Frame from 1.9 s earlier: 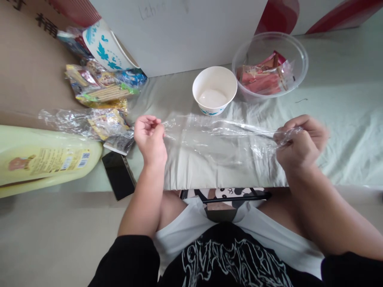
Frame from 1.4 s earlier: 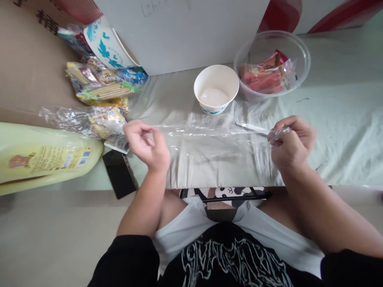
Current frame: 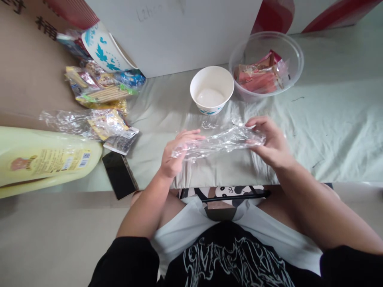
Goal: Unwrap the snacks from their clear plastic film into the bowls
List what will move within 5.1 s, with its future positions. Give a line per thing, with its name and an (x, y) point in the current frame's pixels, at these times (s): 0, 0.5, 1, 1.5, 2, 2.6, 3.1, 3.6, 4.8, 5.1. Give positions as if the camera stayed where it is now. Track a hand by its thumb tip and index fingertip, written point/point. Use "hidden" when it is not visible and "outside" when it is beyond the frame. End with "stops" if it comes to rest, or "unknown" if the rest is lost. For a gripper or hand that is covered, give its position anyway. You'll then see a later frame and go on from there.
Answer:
clear plastic film sheet: (218, 142) (219, 144) (229, 148) (215, 142) (217, 138) (216, 134) (210, 139) (216, 136) (215, 144) (214, 155)
left hand: (189, 145)/(202, 148) (170, 128)/(187, 144) (200, 152)/(200, 131) (177, 122)/(182, 137) (177, 130)/(180, 135) (166, 126)/(173, 139) (147, 122)/(173, 134) (174, 136)/(177, 130) (182, 142)/(187, 136) (194, 149)/(199, 145)
right hand: (242, 143)/(247, 128) (252, 135)/(254, 136) (255, 121)/(258, 121) (244, 126)/(245, 130) (264, 125)/(277, 99) (265, 119)/(278, 112) (242, 146)/(245, 126) (262, 128)/(265, 125) (267, 122)/(275, 120) (240, 146)/(243, 128)

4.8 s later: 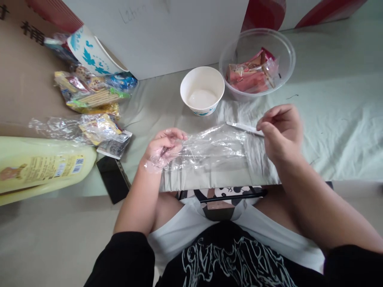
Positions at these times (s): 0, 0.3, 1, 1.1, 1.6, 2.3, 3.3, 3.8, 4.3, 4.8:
clear plastic film sheet: (206, 147) (205, 158) (215, 164) (211, 164) (211, 166) (230, 118) (235, 111) (223, 133) (213, 134) (208, 135)
left hand: (174, 146)/(179, 139) (185, 153)/(190, 148) (180, 144)/(186, 139) (180, 143)/(185, 138) (197, 153)/(204, 150) (185, 143)/(218, 131) (210, 162)/(217, 173) (187, 132)/(222, 131) (213, 146)/(211, 134) (201, 147)/(188, 126)
right hand: (259, 124)/(266, 121) (231, 148)/(234, 130) (232, 170)/(227, 158) (234, 169)/(221, 154) (215, 167)/(212, 157) (223, 129)/(222, 135) (231, 129)/(219, 132) (229, 134)/(226, 135) (221, 134)/(222, 130) (221, 161)/(216, 136)

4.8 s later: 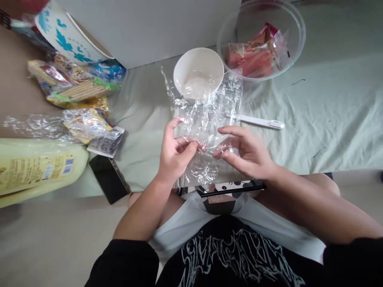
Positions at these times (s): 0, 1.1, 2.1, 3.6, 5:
clear plastic film sheet: (206, 128) (206, 129) (208, 138) (185, 124) (212, 150)
left hand: (199, 142)/(184, 119) (197, 147)/(195, 148) (202, 136)/(197, 128) (183, 121)/(179, 135) (187, 129)/(197, 147)
right hand: (221, 156)/(216, 129) (225, 148)/(222, 150) (216, 145)/(215, 135) (227, 144)/(226, 147) (231, 128)/(228, 144)

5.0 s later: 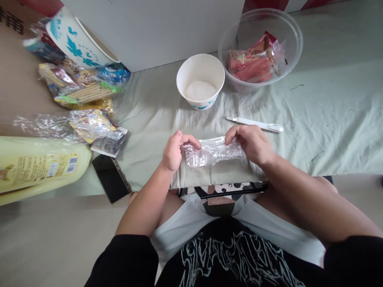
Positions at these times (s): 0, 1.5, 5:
clear plastic film sheet: (212, 151) (216, 141) (200, 88)
red and brown snack packets: (109, 142) (109, 142) (202, 145)
clear plastic film wrapper: (109, 142) (109, 142) (204, 144)
left hand: (189, 130)/(198, 148) (206, 137)/(215, 141) (185, 125)/(206, 135)
right hand: (231, 130)/(228, 146) (214, 145)/(220, 129) unknown

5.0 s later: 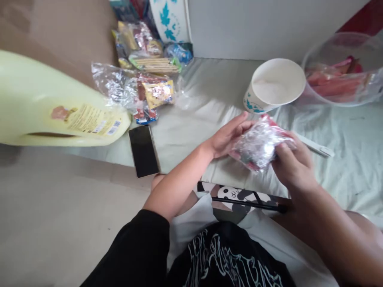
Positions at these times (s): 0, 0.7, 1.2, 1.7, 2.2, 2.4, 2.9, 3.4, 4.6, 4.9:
red and brown snack packets: (261, 143) (250, 119) (257, 129) (254, 128) (262, 123) (264, 128) (260, 129) (255, 132) (262, 131) (259, 133)
clear plastic film wrapper: (261, 143) (259, 118) (268, 127) (265, 126) (288, 123) (289, 133) (288, 128) (278, 130) (287, 127) (288, 129)
white-handled craft knife: (311, 144) (313, 135) (288, 135) (318, 138) (342, 124) stops
left hand: (254, 118)/(267, 135) (249, 121)/(234, 110) (249, 143)/(247, 109) (244, 140)/(246, 106) (263, 153)/(269, 145) (261, 144)/(270, 133) (247, 117)/(241, 122) (227, 102)/(222, 108) (243, 135)/(235, 125) (236, 128)/(234, 131)

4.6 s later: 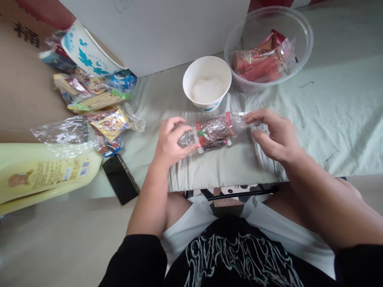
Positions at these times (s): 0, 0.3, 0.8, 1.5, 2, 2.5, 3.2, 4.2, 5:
red and brown snack packets: (214, 132) (214, 133) (216, 135) (217, 134) (216, 134) (214, 136) (214, 136) (214, 136) (213, 139)
clear plastic film wrapper: (215, 131) (219, 131) (222, 133) (220, 134) (223, 136) (214, 129) (209, 131) (206, 141) (212, 148)
left hand: (198, 141)/(191, 132) (192, 135)/(192, 138) (190, 138)/(190, 142) (185, 127)/(187, 132) (189, 136)/(191, 139) (172, 121)/(173, 122) (171, 122)/(168, 121) (197, 165)/(199, 178) (196, 141)/(198, 138)
right hand: (253, 131)/(245, 127) (253, 128)/(249, 130) (262, 124)/(256, 125) (260, 114)/(262, 112) (263, 113)/(266, 112) unknown

